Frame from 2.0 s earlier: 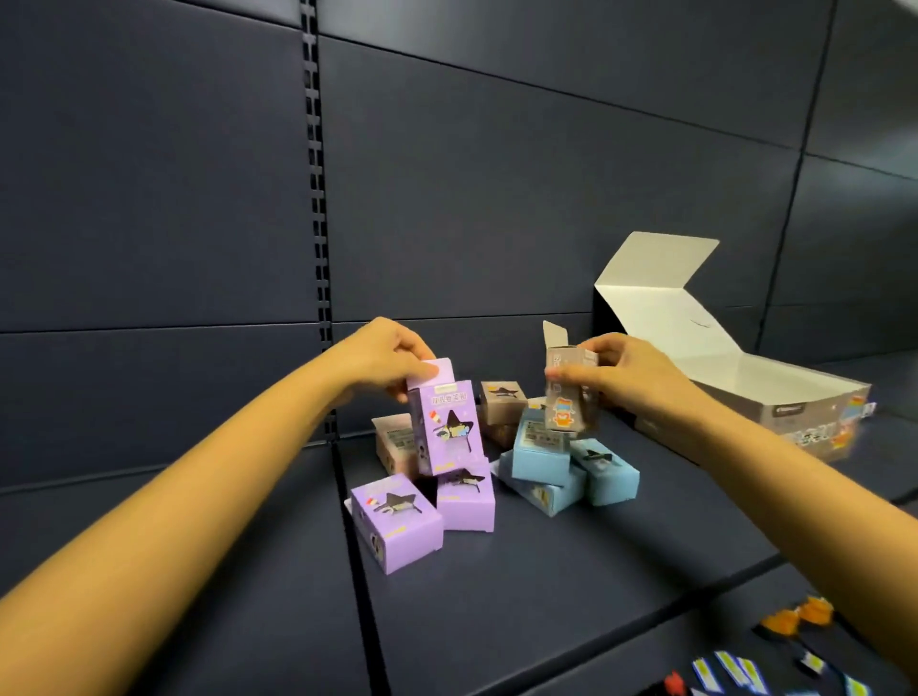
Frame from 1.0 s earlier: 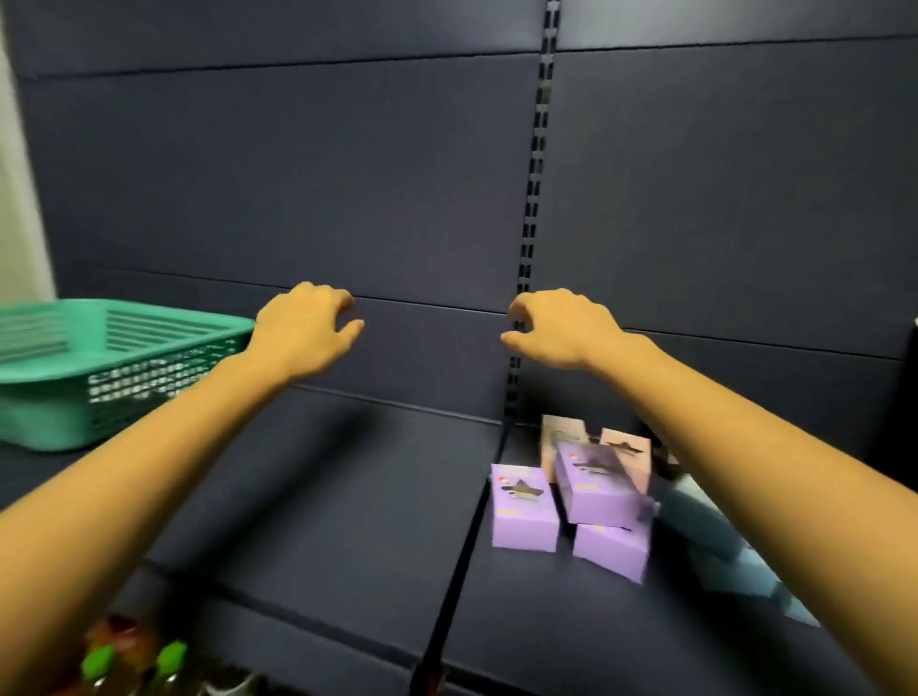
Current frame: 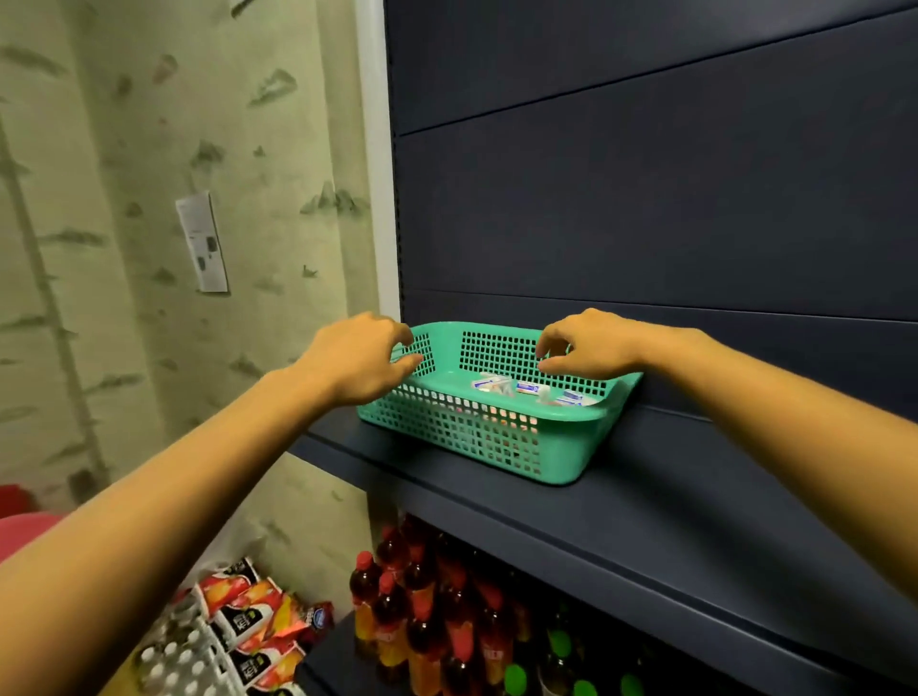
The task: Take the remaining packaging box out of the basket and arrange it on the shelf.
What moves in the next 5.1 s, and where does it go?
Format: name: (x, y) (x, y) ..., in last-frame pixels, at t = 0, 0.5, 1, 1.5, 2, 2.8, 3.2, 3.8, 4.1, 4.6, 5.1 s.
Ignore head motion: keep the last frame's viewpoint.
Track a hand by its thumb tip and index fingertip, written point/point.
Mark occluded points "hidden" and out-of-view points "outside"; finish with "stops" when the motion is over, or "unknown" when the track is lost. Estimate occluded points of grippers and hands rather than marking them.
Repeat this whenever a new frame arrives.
pink box with star window: hidden (553, 411) (543, 413) (587, 351) (656, 348) hidden outside outside outside outside outside
pink box with star window: hidden hidden (539, 435) (558, 434) (557, 322) outside outside outside outside stops
left hand: (425, 346)/(414, 329) (446, 318)/(441, 313) (510, 359)/(496, 364) (527, 431)/(530, 435) (549, 313)/(554, 319) outside outside outside outside outside (594, 338)/(547, 328)
right hand: (533, 365)/(534, 356) (516, 379)/(527, 375) (515, 410)/(553, 410) (555, 329)/(591, 340) (641, 330)/(649, 346) unknown

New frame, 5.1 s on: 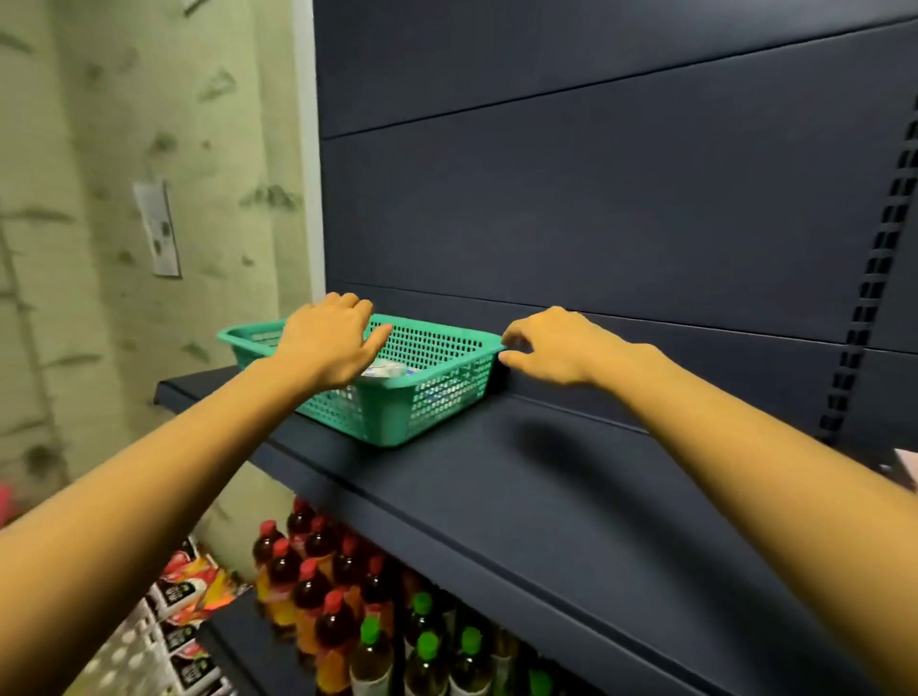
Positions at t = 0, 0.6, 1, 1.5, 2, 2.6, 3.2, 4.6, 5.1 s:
purple box with star window: (338, 379) (338, 379) (338, 379) (342, 383) (279, 268) (316, 264) (581, 339) outside outside
blue box with star window: hidden hidden hidden (285, 363) (287, 361) (324, 290) (766, 420) outside outside
left hand: (389, 319)/(365, 311) (276, 306)/(274, 299) (334, 294)/(332, 299) (335, 388)/(328, 377) (268, 263)/(288, 269) (307, 254)/(310, 250) (557, 319)/(569, 307) outside/(901, 427) (841, 406)/(788, 364)
right hand: (497, 352)/(500, 341) (381, 346)/(397, 335) (394, 340)/(408, 332) (395, 351)/(415, 343) (291, 366)/(301, 360) (332, 288)/(350, 277) (759, 375)/(866, 359) outside outside

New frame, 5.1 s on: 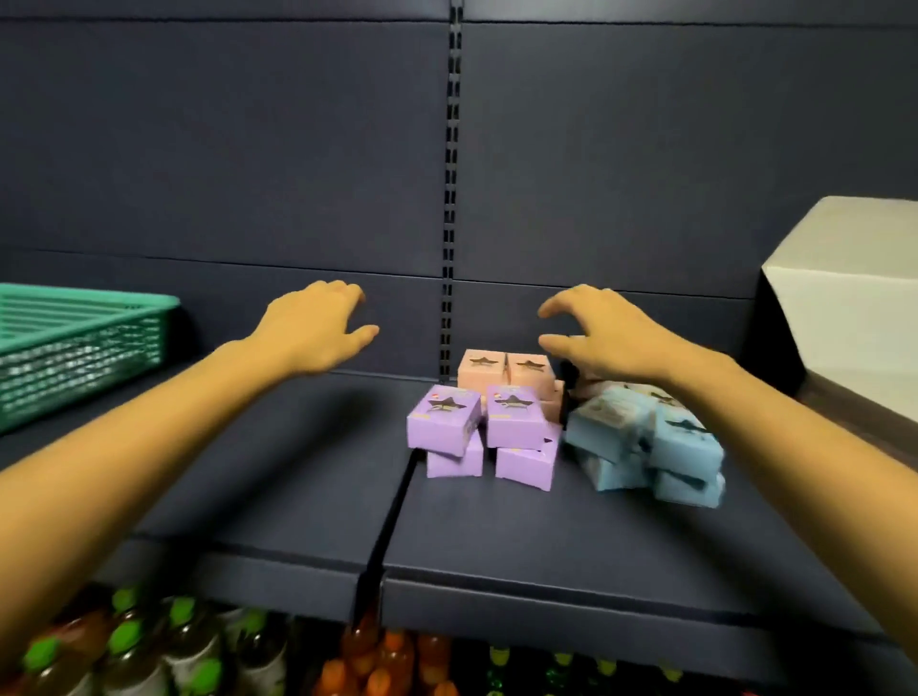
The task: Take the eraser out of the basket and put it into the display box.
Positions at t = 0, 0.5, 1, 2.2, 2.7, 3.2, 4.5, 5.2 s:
bunch of white erasers: (2, 355) (2, 355) (2, 355) (2, 355) (2, 355) (0, 357) (26, 357) (34, 339)
bunch of white erasers: (76, 367) (76, 367) (76, 367) (76, 367) (59, 374) (55, 374) (45, 337) (34, 320)
left hand: (377, 319)/(359, 292) outside outside outside/(12, 326) (14, 327)/(40, 324) (10, 326)/(21, 326) (5, 370)/(58, 341) (26, 358)/(34, 340)
right hand: (540, 335)/(538, 309) (123, 353)/(129, 322) outside (52, 386)/(120, 351) (45, 396)/(73, 366) (59, 386)/(66, 368) (56, 354)/(41, 347) (41, 341)/(26, 331)

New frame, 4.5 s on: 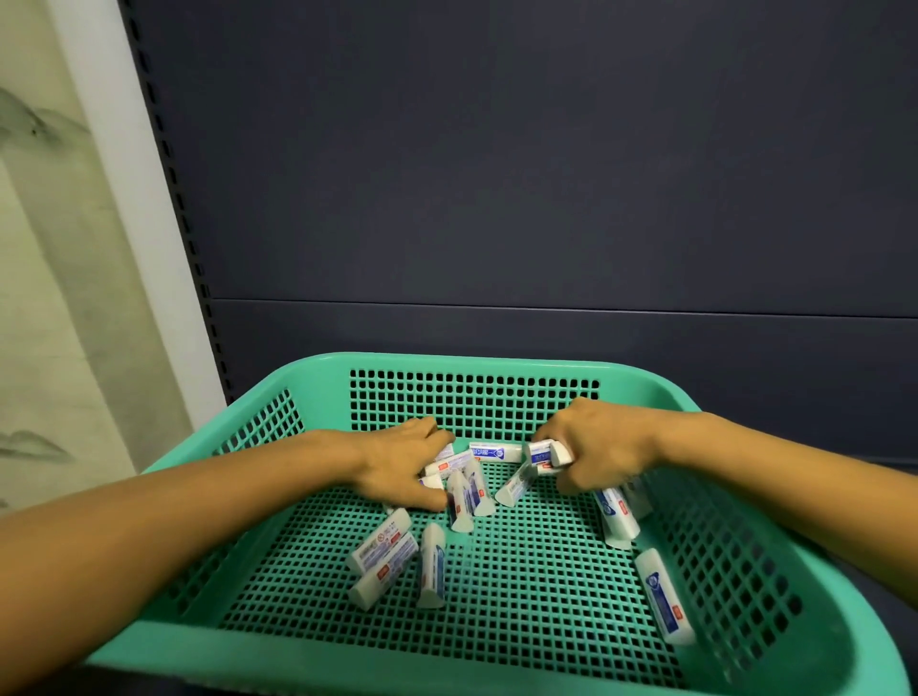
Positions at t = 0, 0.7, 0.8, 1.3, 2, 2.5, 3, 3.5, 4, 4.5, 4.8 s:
bunch of white erasers: (443, 465) (441, 435) (442, 433) (494, 338) outside hidden hidden hidden hidden outside outside
bunch of white erasers: (548, 456) (545, 434) (546, 426) (768, 359) hidden hidden hidden hidden hidden outside outside
left hand: (454, 496)/(460, 433) (444, 466)/(443, 437) (442, 464)/(444, 435) (515, 372)/(492, 340) outside unknown
right hand: (554, 478)/(557, 476) (541, 463)/(553, 457) (546, 455)/(556, 449) (732, 352)/(760, 357) unknown

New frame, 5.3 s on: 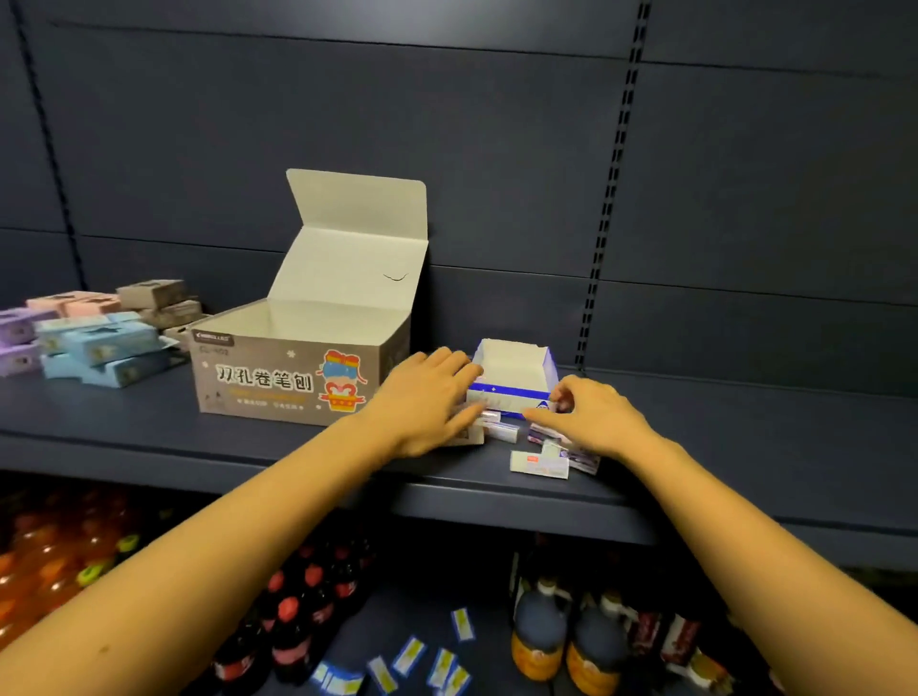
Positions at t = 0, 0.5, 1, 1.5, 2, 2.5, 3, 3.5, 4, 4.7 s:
left hand: (489, 397)/(486, 361) (119, 335)/(98, 295) outside outside outside outside outside outside outside outside
right hand: (525, 410)/(550, 404) (219, 325)/(211, 293) outside outside outside outside outside outside outside outside

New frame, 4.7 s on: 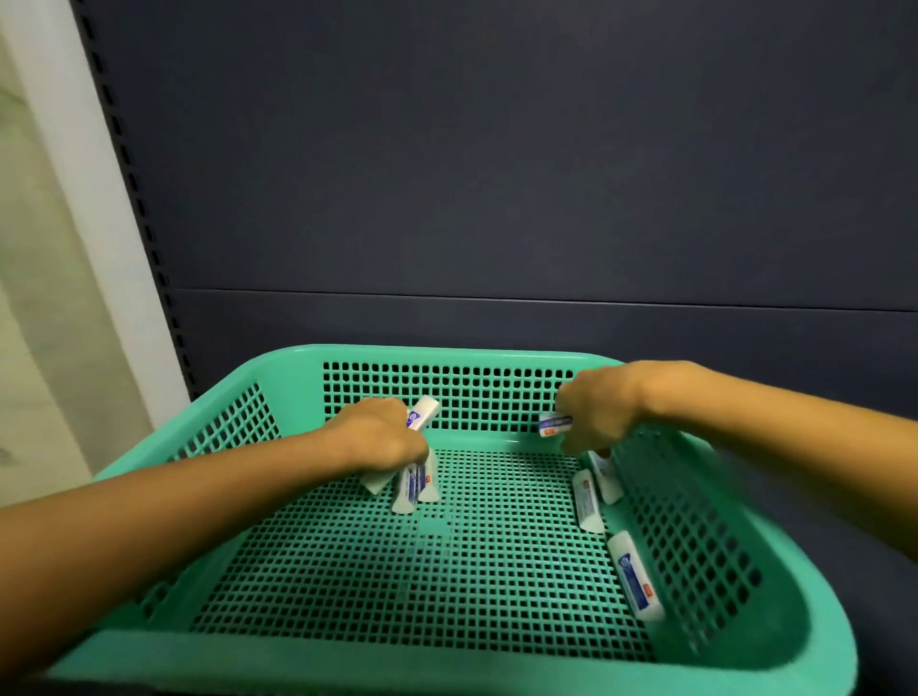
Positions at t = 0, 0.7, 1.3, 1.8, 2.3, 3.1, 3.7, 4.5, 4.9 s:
bunch of white erasers: (407, 435) (436, 474) (477, 473) (612, 570) (613, 589) (600, 581) (589, 590) (608, 469) (629, 504)
bunch of white erasers: (556, 425) (567, 473) (557, 432) (667, 375) (673, 373) (756, 382) (827, 404) outside outside
white eraser with blue label: (634, 575) (634, 575) (634, 575) (641, 587) (650, 604) (655, 593) (642, 593) (639, 521) (625, 536)
left hand: (425, 451)/(403, 448) (435, 498)/(432, 447) (490, 502)/(485, 473) (618, 597)/(628, 543) (619, 585)/(626, 560) (612, 580)/(639, 565) (591, 566)/(613, 573) (629, 473)/(610, 457) (652, 530)/(631, 499)
right hand: (562, 442)/(583, 452) (562, 478)/(592, 479) (560, 452)/(572, 447) (646, 393)/(668, 385) (650, 393)/(664, 383) (729, 407)/(741, 391) (796, 429)/(811, 414) outside outside

